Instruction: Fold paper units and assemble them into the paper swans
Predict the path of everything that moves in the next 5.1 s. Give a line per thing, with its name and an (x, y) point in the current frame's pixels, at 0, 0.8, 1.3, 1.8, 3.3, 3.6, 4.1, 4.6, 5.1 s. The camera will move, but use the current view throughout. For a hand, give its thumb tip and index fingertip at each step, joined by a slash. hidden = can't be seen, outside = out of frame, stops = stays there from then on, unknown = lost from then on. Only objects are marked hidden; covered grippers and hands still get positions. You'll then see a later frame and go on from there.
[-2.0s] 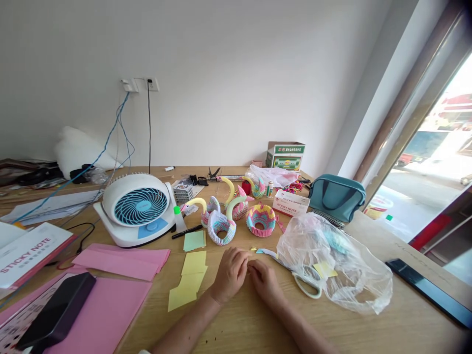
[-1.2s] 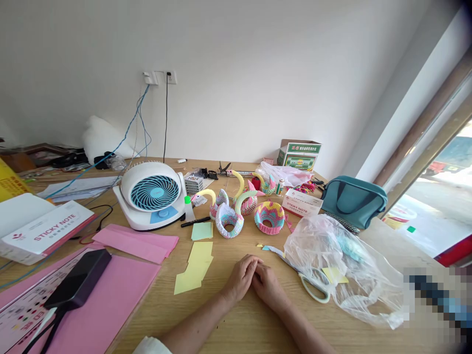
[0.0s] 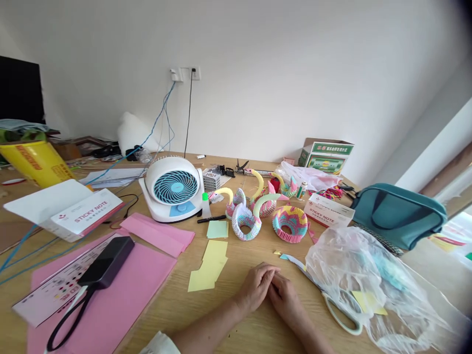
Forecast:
left hand: (275, 269)/(283, 273) (274, 269)/(282, 272) (271, 268)/(277, 263) (252, 222)/(253, 212) (250, 208)/(255, 199) (251, 217)/(254, 206) (259, 227)/(255, 208) stops
right hand: (267, 283)/(260, 287) (267, 283)/(260, 285) (275, 266)/(269, 272) (298, 213)/(294, 211) (280, 201)/(280, 191) (278, 211)/(277, 204) (257, 215)/(258, 216) (257, 221)/(257, 222) (256, 221)/(254, 218)

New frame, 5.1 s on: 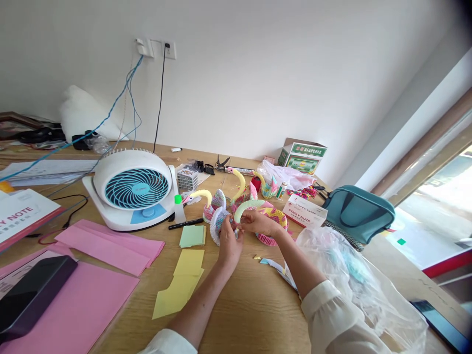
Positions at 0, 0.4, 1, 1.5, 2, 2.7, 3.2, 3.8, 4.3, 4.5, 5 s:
paper swan with green neck: (224, 222) (231, 218) (231, 228) (226, 224) (223, 223) (229, 228) (229, 229) (228, 228) (229, 231) (231, 230) (229, 225)
left hand: (239, 230)/(232, 214) (235, 225)/(231, 205) (245, 197)/(248, 197) (271, 197)/(263, 210) (267, 199)/(262, 208) (268, 196)/(264, 208) (268, 199)/(260, 211) (264, 199)/(257, 207) (271, 201)/(262, 211) (265, 202)/(266, 201) (123, 240)/(131, 243)
right hand: (236, 229)/(235, 224) (258, 249)/(253, 250) (277, 223)/(273, 217) (269, 205)/(266, 207) (269, 205)/(265, 206) (266, 206)/(265, 204) (268, 207)/(269, 206) (274, 209)/(279, 208) (297, 228)/(299, 231) (299, 234)/(297, 230) (276, 269)/(272, 267)

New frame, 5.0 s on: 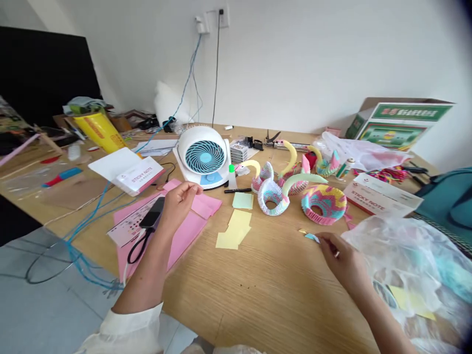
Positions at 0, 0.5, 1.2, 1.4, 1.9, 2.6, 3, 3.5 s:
translucent white plastic bag: (409, 275) (409, 275) (409, 275) (409, 275) (469, 292) outside (470, 293) (442, 290)
left hand: (198, 187)/(202, 191) (206, 220)/(209, 223) (227, 232)/(233, 234) (228, 231)/(233, 233) (232, 230)/(234, 230) (232, 231)/(235, 229) (243, 237)/(247, 235) (361, 269)/(372, 243)
right hand: (322, 241)/(317, 239) (294, 261)/(290, 263) (295, 261)/(289, 265) (300, 260)/(293, 264) (364, 259)/(358, 247) outside outside (373, 255)/(360, 243)

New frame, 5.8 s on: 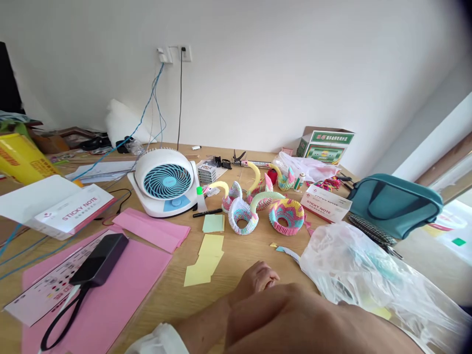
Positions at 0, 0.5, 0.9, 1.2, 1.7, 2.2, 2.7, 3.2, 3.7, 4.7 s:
folded pink paper strip: (147, 231) (147, 231) (147, 231) (147, 231) (147, 231) (147, 231) (147, 231) (152, 230) (153, 236) (202, 262)

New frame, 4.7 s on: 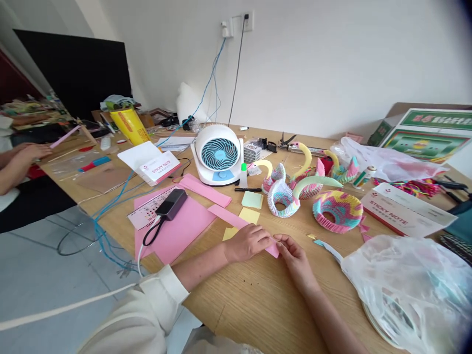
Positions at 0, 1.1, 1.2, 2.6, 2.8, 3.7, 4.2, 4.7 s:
folded pink paper strip: (240, 226) (207, 200) stops
pack of pink paper in clear wrap: (173, 226) (173, 226) (173, 226) (172, 220) (171, 219) (166, 206) (165, 208) (169, 209)
left hand: (268, 244)/(271, 242) (184, 228)/(189, 221) (192, 240)/(194, 227) (193, 231)/(188, 237) (195, 232)/(186, 237) (172, 208)/(171, 211) (172, 226)/(173, 218) (167, 226)/(172, 226)
right hand: (278, 242)/(275, 238) (234, 214)/(230, 210) (234, 216)/(229, 213) (195, 335)/(187, 342) (218, 247)/(210, 251) (195, 227)/(193, 229) (190, 227)/(192, 229) (192, 230)/(192, 232)

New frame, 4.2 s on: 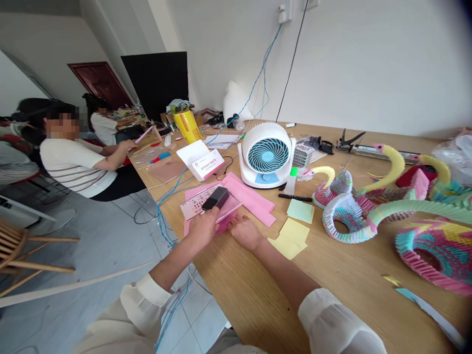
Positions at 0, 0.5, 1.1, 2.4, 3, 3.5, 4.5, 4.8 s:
folded pink paper strip: (252, 206) (252, 206) (252, 206) (252, 206) hidden hidden (318, 329) (321, 334)
large pink paper sheet: (223, 223) (222, 229) (237, 282) (254, 339) (261, 309) (267, 284) (291, 302) (297, 304)
pack of pink paper in clear wrap: (212, 206) (215, 208) (219, 207) (216, 220) stops
yellow sticky note sheets: (290, 239) (290, 239) (290, 239) (311, 243) (318, 258) stops
left hand: (216, 223)/(217, 215) (212, 223)/(215, 222) (211, 219)/(213, 219) (308, 258)/(312, 241) (275, 260)/(275, 246) (235, 322)/(245, 296) outside/(269, 341) (295, 346)/(270, 346)
right hand: (232, 228)/(232, 230) (233, 232)/(233, 232) (284, 334)/(284, 334) outside outside (333, 344)/(331, 353) outside outside

